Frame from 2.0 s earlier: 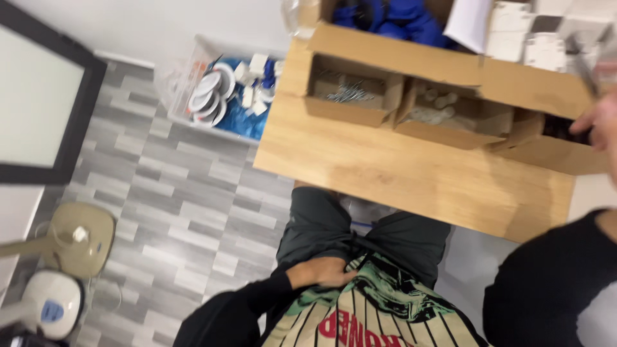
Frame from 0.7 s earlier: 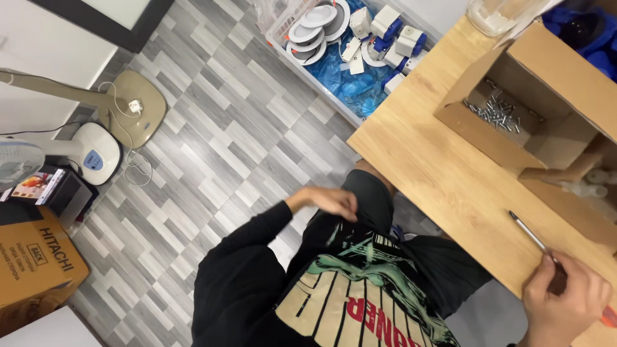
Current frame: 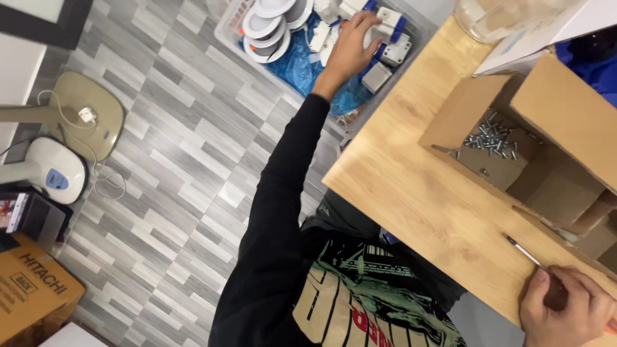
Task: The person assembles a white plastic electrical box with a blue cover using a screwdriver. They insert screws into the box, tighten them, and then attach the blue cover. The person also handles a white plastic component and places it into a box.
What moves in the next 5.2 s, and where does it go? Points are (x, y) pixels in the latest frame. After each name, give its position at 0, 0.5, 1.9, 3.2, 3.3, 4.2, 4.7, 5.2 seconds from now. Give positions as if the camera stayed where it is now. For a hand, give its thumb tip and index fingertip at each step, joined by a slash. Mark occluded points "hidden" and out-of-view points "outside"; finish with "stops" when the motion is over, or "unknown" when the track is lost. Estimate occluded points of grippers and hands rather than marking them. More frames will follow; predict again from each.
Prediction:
orange-handled screwdriver: (557, 280) (567, 279) (593, 297) stops
white electrical box with blue cover: (388, 25) (374, 25) (534, 305) (523, 292) (523, 294) (526, 293) stops
white round plastic grommet: hidden hidden (528, 298) (513, 289) (514, 290) hidden hidden hidden
left hand: (381, 38)/(381, 21) (362, 42)/(376, 21) (509, 313)/(550, 305) (525, 320)/(528, 295) (528, 326)/(528, 295) (507, 299)/(527, 314) (517, 310)/(537, 310) (535, 310)/(553, 300)
right hand: (548, 265)/(555, 269) (550, 261)/(558, 266) (510, 303)/(551, 293) (494, 291)/(531, 281) (494, 293)/(531, 281) (495, 290)/(535, 279) (504, 295)/(544, 282) (501, 288)/(543, 280)

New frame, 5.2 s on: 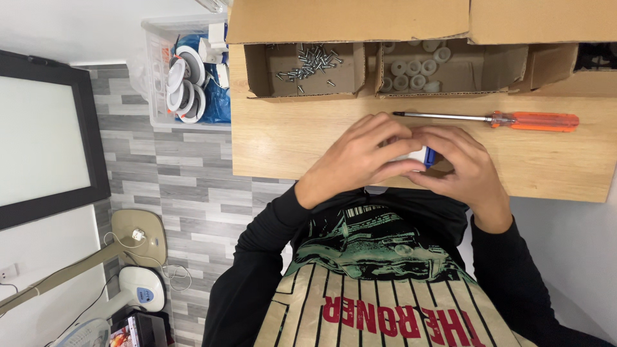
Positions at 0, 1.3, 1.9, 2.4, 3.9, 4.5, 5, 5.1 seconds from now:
orange-handled screwdriver: (492, 120) (492, 120) (492, 120) (492, 120) (517, 172) (504, 180) stops
white electrical box with blue cover: (410, 155) (409, 157) (407, 155) (409, 156) (391, 138) stops
left hand: (420, 165)/(423, 146) (407, 158)/(410, 151) (405, 91)/(407, 90) (426, 188)/(420, 153) (407, 156)/(404, 124) stops
right hand: (400, 166)/(413, 136) (401, 165)/(413, 137) (400, 171)/(414, 138) (461, 158)/(478, 138) (592, 188)/(585, 171) (552, 183)/(552, 179) (530, 194)/(551, 191) (525, 198)/(551, 182)

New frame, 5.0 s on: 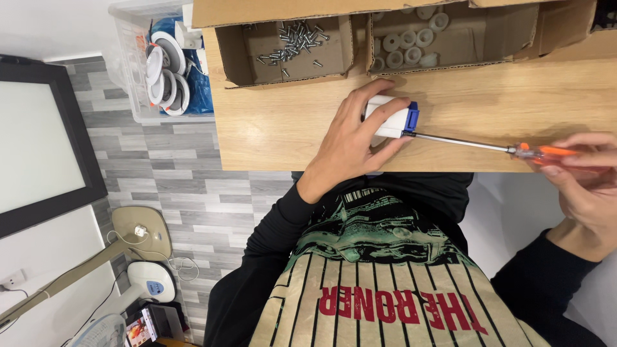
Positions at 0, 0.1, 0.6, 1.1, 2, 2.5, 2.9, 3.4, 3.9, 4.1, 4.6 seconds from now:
right hand: (543, 166)/(567, 161) (538, 171)/(568, 152) (558, 160)/(569, 155) (568, 151)/(556, 149) (564, 160)/(569, 150) (574, 150)/(557, 152) (553, 171)/(573, 161) (564, 165)/(571, 154) (585, 149)/(562, 156) (563, 165)/(571, 155) (572, 154)/(560, 153)

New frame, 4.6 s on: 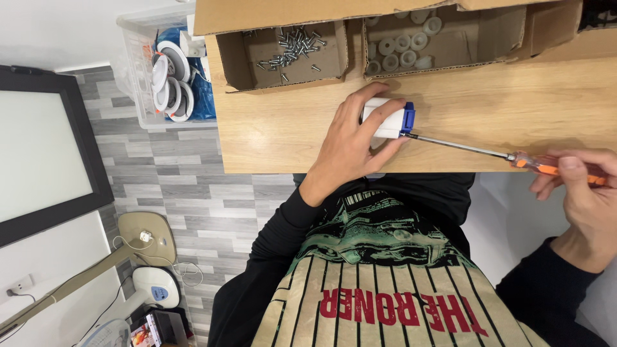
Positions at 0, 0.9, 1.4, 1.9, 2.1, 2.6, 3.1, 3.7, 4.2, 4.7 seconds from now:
orange-handled screwdriver: (512, 157) (520, 152) (524, 155) (544, 151) (545, 146) (551, 141) (528, 151) (518, 150) (510, 155) (511, 153)
white electrical box with blue cover: (389, 118) (390, 116) (389, 118) (389, 121) (389, 121) (390, 124) (385, 134) stops
small metal screw: (405, 134) (409, 130) (409, 134) (316, 53) hidden hidden hidden hidden hidden hidden
left hand: (406, 134)/(400, 102) (405, 132)/(398, 97) (403, 134)/(408, 130) (318, 64)/(303, 67) (345, 93)/(330, 97) (409, 142)/(396, 103) (410, 158)/(392, 133) (401, 145)/(401, 127) stops
right hand: (567, 155)/(556, 154) (569, 164)/(577, 157) (580, 173)/(583, 164) (605, 176)/(599, 160) (596, 174)/(603, 160) outside/(607, 141) (609, 160)/(598, 146) (597, 157)/(587, 145) (566, 150)/(561, 153) (546, 173)/(569, 158)

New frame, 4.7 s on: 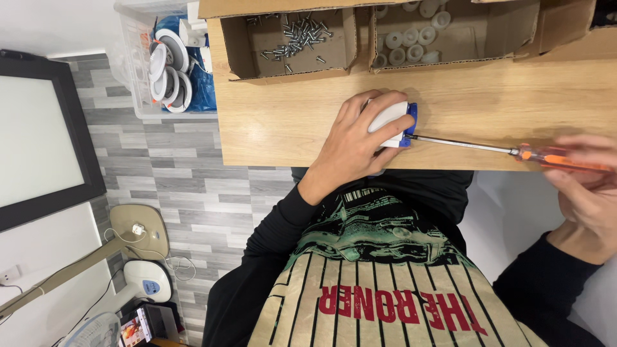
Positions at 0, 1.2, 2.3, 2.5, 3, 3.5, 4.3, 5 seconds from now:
left hand: (406, 139)/(409, 121) (408, 148)/(412, 125) (411, 149)/(411, 126) (410, 149)/(411, 125) (409, 147)/(412, 124) (410, 151)/(411, 126) (411, 155)/(412, 129) (404, 149)/(410, 134)
right hand: (550, 172)/(574, 157) (557, 151)/(553, 151) (554, 155)/(544, 155) (550, 161)/(547, 156) (546, 163)/(560, 158) (561, 152)/(551, 152) (555, 165)/(561, 157) (549, 166)/(568, 154)

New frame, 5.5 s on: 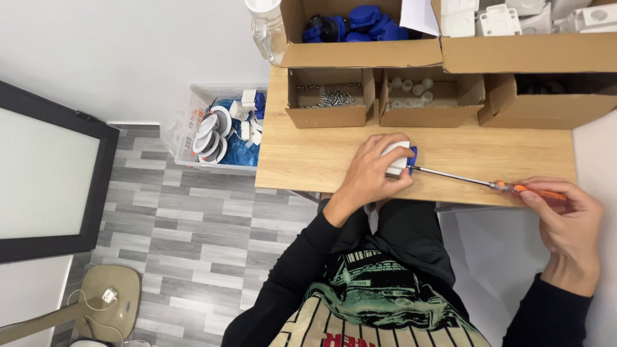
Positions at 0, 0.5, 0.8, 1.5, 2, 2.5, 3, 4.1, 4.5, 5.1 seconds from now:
orange-handled screwdriver: (494, 184) (496, 185) (497, 184) (504, 182) (514, 171) (511, 165) (518, 170) (500, 181) (496, 182) (493, 184)
small metal screw: (412, 167) (412, 167) (412, 167) (412, 161) (384, 123) hidden hidden hidden hidden hidden
left hand: (406, 171)/(410, 158) (406, 171)/(411, 157) (405, 172)/(411, 158) (413, 167)/(414, 158) (380, 130)/(379, 124) (393, 142)/(382, 133) (419, 171)/(410, 139) (416, 167)/(417, 153) stops
right hand: (524, 196)/(531, 189) (530, 188)/(533, 185) (545, 179)/(529, 180) (538, 195)/(548, 193) (552, 188)/(556, 183) (560, 177)/(556, 168) (572, 179)/(564, 173) (551, 179)/(546, 177) (530, 189)/(539, 181) (528, 182)/(532, 178)

